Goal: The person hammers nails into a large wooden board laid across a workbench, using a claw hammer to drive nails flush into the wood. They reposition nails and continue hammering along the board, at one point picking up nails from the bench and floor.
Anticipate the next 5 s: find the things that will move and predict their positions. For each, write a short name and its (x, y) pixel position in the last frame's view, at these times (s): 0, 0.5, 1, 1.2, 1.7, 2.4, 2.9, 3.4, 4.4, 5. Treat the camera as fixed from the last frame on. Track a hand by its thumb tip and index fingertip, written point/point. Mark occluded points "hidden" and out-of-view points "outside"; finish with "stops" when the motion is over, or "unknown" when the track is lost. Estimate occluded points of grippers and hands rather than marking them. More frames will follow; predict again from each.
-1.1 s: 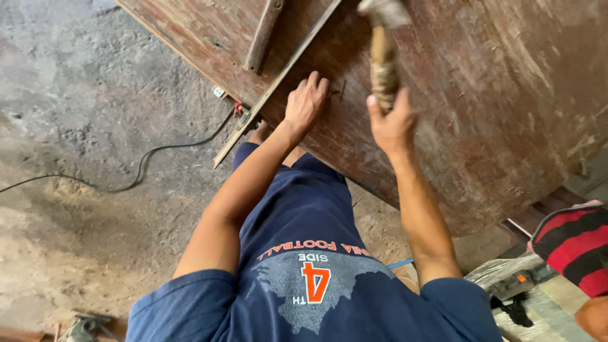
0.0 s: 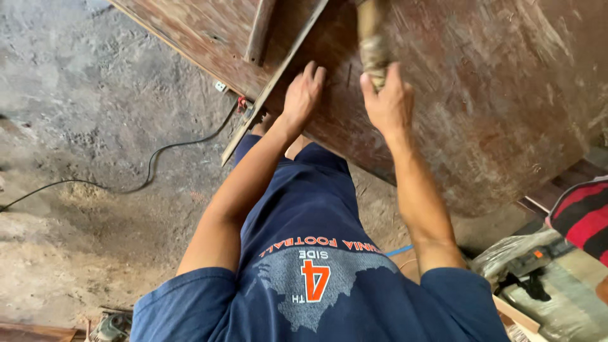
claw hammer with wrapped wooden handle: (371, 36) (425, 15) (358, 31) (370, 32) (396, 19) (381, 20) (344, 48) (368, 34) (368, 32) (364, 39)
right hand: (372, 73)/(395, 61) (401, 71)/(422, 57) (351, 75)/(366, 59) (375, 73)/(384, 46) (384, 65)/(398, 41) (394, 66)/(404, 16) (323, 82)/(354, 60) (364, 84)/(386, 42) (353, 74)/(381, 44) (354, 82)/(380, 52)

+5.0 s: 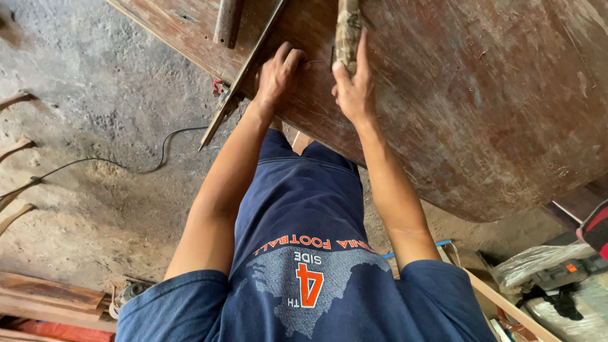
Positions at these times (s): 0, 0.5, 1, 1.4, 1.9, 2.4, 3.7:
claw hammer with wrapped wooden handle: (349, 17) (350, 19) (344, 14) (317, 21) (328, 22) (345, 12) (435, 22)
left hand: (307, 64)/(302, 57) (307, 61)/(299, 56) (306, 61)/(301, 56) (298, 64)/(299, 56) (294, 76)/(292, 69) (294, 75)/(290, 70) (304, 62)/(298, 55)
right hand: (338, 66)/(368, 31) (327, 59)/(356, 31) (341, 69)/(362, 27) (296, 61)/(323, 41) (308, 73)/(340, 41) (347, 70)/(362, 34) (423, 84)/(423, 61)

